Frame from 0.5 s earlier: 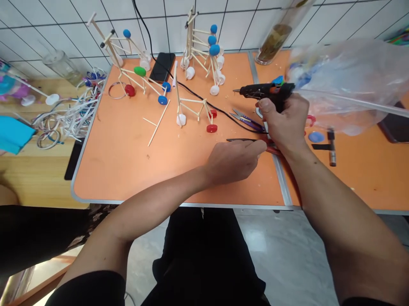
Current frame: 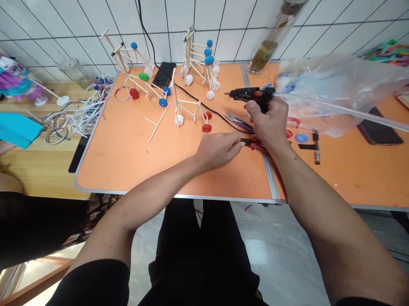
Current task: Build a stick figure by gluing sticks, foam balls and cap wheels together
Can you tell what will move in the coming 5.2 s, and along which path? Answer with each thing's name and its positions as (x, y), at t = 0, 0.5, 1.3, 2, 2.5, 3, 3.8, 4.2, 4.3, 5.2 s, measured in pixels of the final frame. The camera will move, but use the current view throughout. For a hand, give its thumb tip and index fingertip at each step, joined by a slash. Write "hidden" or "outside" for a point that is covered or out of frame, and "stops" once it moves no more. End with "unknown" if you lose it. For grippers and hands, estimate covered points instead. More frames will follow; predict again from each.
black hot glue gun: hidden (282, 84) (281, 88) (274, 90) (279, 86) (299, 82) (268, 80) (255, 90) (255, 89) (253, 96)
left hand: (238, 142)/(235, 146) (236, 143)/(235, 145) (232, 142)/(233, 144) (229, 147)/(229, 147) (236, 150)/(236, 150) stops

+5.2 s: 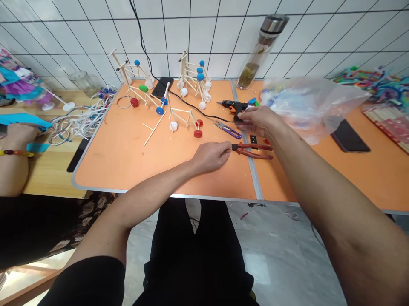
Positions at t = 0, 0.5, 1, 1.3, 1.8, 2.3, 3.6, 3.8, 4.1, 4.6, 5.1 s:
blue plastic bottle cap: (252, 101) (252, 101) (252, 101) (252, 101) (244, 97) (251, 83) (230, 120) (233, 122) (236, 118) (227, 121) (224, 123)
left hand: (225, 153)/(226, 157) (224, 154)/(224, 157) (225, 154)/(225, 156) (225, 154)/(225, 156) (225, 153)/(225, 156) (224, 153)/(224, 155) (221, 120)/(213, 126) (222, 121)/(215, 127) (221, 115)/(214, 127) (221, 115)/(218, 126) (223, 116)/(217, 130)
right hand: (236, 119)/(241, 112) (265, 97)/(263, 91) (249, 105)/(251, 97) (252, 100)/(254, 103) (245, 103)/(245, 99) (249, 90)/(253, 77) (212, 126)/(213, 119) (212, 124)/(215, 120) (215, 121)/(220, 116) (214, 123)/(215, 120) (210, 126)/(214, 123)

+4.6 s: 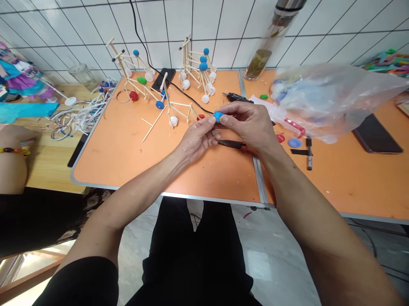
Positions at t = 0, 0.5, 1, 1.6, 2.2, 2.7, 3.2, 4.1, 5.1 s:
left hand: (223, 109)/(220, 121) (225, 110)/(218, 126) (225, 111)/(218, 128) (227, 123)/(216, 132) (227, 113)/(220, 127) (223, 116)/(217, 128) (217, 118)/(216, 126) (221, 119)/(216, 121) (217, 115)/(215, 120)

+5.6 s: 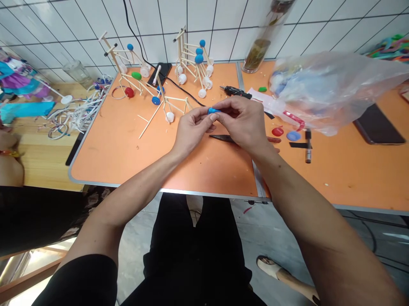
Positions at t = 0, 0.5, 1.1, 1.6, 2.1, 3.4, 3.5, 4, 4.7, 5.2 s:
blue plastic bottle cap: (213, 110) (212, 110) (210, 110) (210, 109) (213, 108) (223, 93) stops
left hand: (221, 110)/(215, 112) (217, 105)/(212, 107) (217, 102)/(209, 112) (215, 102)/(209, 108) (218, 100)/(211, 112) (227, 78)/(221, 95) (225, 75)/(220, 95) (227, 78)/(224, 93) (225, 78)/(225, 93) (222, 75)/(222, 93)
right hand: (206, 113)/(210, 112) (203, 114)/(206, 106) (202, 117)/(206, 103) (202, 115)/(207, 108) (202, 114)/(204, 106) (213, 100)/(216, 87) (213, 99)/(215, 88) (216, 98)/(214, 94) (215, 100)/(214, 94) (216, 96)/(215, 91)

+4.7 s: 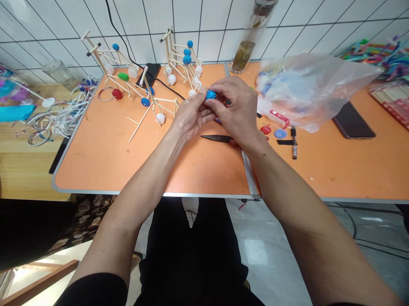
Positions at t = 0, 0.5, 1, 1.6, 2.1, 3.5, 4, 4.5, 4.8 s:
right hand: (204, 101)/(202, 96) (205, 97)/(204, 92) (205, 96)/(204, 91) (204, 95)/(205, 87) (204, 97)/(205, 92) (204, 102)/(204, 95) stops

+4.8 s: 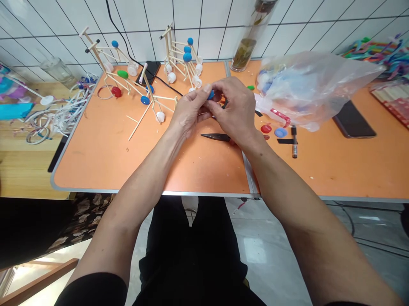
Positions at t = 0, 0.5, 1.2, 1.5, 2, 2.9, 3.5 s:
right hand: (203, 102)/(203, 95) (201, 103)/(202, 93) (200, 102)/(202, 93) (202, 101)/(204, 94) (202, 102)/(200, 93) (202, 101)/(201, 91) (206, 93)/(203, 91)

